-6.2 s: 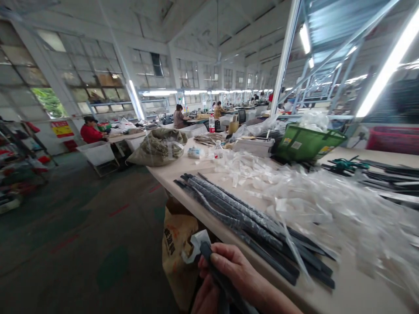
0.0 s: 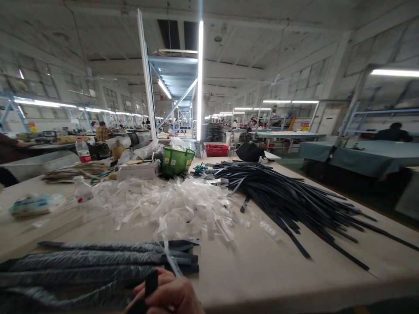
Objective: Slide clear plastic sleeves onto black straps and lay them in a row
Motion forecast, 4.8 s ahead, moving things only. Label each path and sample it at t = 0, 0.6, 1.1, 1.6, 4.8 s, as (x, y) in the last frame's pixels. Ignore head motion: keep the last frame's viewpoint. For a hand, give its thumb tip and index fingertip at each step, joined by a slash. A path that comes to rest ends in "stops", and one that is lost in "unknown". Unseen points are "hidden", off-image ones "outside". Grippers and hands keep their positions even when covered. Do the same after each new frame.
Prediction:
black strap: (147, 292) (171, 298) outside (125, 250) hidden
clear plastic sleeve: hidden outside outside (115, 249) hidden
left hand: (168, 262)/(165, 261) (172, 307)/outside outside (52, 222)/(28, 228) unknown
right hand: outside (171, 260)/(164, 267) (237, 216)/(233, 216) (185, 244)/(188, 244) (188, 277)/(178, 285)

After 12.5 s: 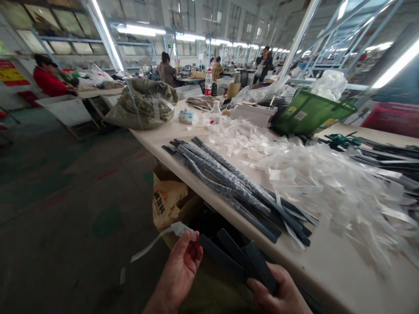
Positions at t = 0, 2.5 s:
black strap: (221, 256) (189, 238)
black strap: (236, 252) (207, 231)
black strap: (261, 266) (214, 231)
right hand: (244, 277)/(250, 288) (209, 241)/(213, 246)

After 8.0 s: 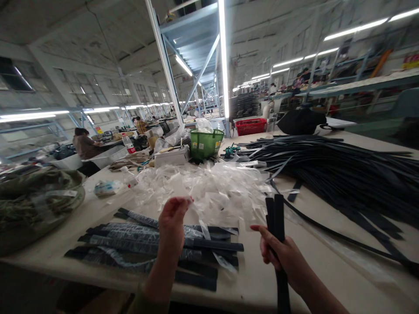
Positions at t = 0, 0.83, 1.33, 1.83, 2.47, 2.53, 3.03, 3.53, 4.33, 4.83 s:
black strap: (281, 253) (237, 256) (220, 281) outside outside outside outside outside outside outside
black strap: (273, 244) (231, 253) hidden hidden hidden hidden hidden outside outside outside
clear plastic sleeve: (198, 214) (219, 288) (116, 281) outside outside outside outside outside outside outside
left hand: (187, 202)/(183, 201) outside unknown
right hand: (258, 226)/(249, 230) (217, 269)/(220, 278) (217, 287)/(208, 309) outside outside outside outside outside outside outside

